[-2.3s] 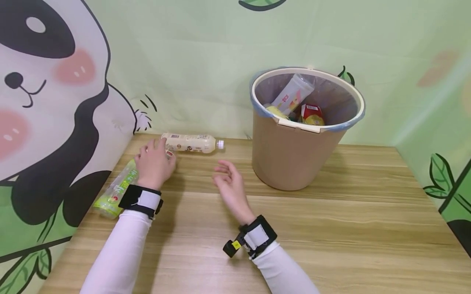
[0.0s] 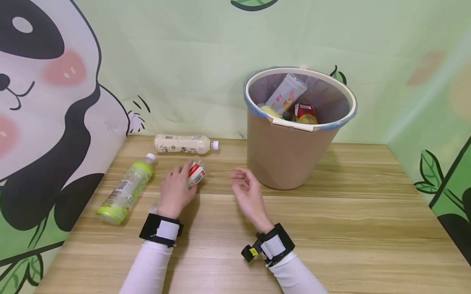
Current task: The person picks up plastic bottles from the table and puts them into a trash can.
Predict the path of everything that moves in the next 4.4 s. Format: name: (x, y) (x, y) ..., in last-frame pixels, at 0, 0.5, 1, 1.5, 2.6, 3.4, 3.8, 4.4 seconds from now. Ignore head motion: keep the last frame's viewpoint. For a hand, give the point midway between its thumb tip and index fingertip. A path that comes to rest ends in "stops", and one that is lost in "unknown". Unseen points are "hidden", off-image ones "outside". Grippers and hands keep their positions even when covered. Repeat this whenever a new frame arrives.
clear bottle with red and white label: (188, 180) (195, 173) (201, 167) (206, 170) (223, 175) (229, 179) (227, 178) (228, 173)
left hand: (195, 171) (200, 164) (204, 159) (207, 158) (209, 157) (206, 155) (200, 152) (195, 151)
right hand: (230, 175) (234, 174) (236, 172) (236, 172) (227, 170) (225, 172) (224, 171) (225, 166)

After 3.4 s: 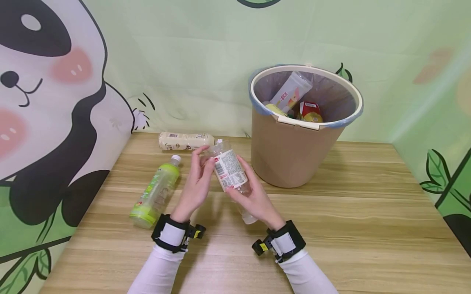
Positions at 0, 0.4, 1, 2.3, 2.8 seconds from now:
clear bottle with red and white label: (234, 177) (232, 176) (233, 171) (232, 114) (267, 78)
left hand: (211, 153) (205, 150) (200, 149) (211, 142) (238, 143)
right hand: (229, 170) (229, 169) (230, 164) (229, 117) (262, 83)

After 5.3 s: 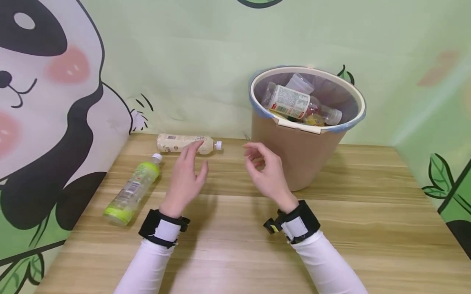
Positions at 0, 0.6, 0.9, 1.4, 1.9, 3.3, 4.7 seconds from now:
green-label plastic bottle: (133, 191) (137, 186) (136, 186) (136, 187) (138, 187) (214, 172) (233, 174)
left hand: (205, 150) (165, 163) (158, 169) (155, 173) (154, 174) (213, 159) (220, 159)
right hand: (242, 153) (244, 164) (243, 167) (244, 166) (241, 167) (236, 167) (238, 165)

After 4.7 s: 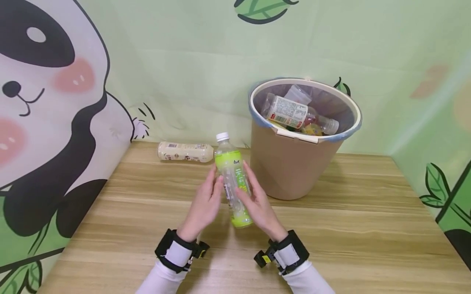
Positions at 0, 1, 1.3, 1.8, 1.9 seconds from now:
green-label plastic bottle: (233, 181) (233, 162) (227, 131) (270, 74) hidden
left hand: (221, 166) (215, 161) (215, 159) (222, 156) unknown
right hand: (237, 172) (234, 163) (233, 140) (269, 91) unknown

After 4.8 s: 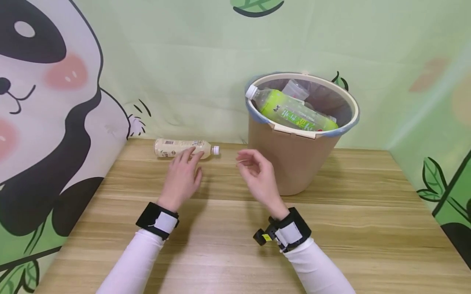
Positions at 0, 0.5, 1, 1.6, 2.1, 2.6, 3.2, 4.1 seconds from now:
cream milk tea bottle: (185, 149) (185, 149) (186, 148) (186, 150) (193, 168) (199, 179) (211, 175) (230, 173)
left hand: (202, 159) (195, 157) (194, 148) (195, 150) (201, 163) (199, 177) (207, 175) (225, 170)
right hand: (235, 159) (230, 168) (228, 174) (229, 176) (232, 176) (236, 177) (236, 179) (241, 170)

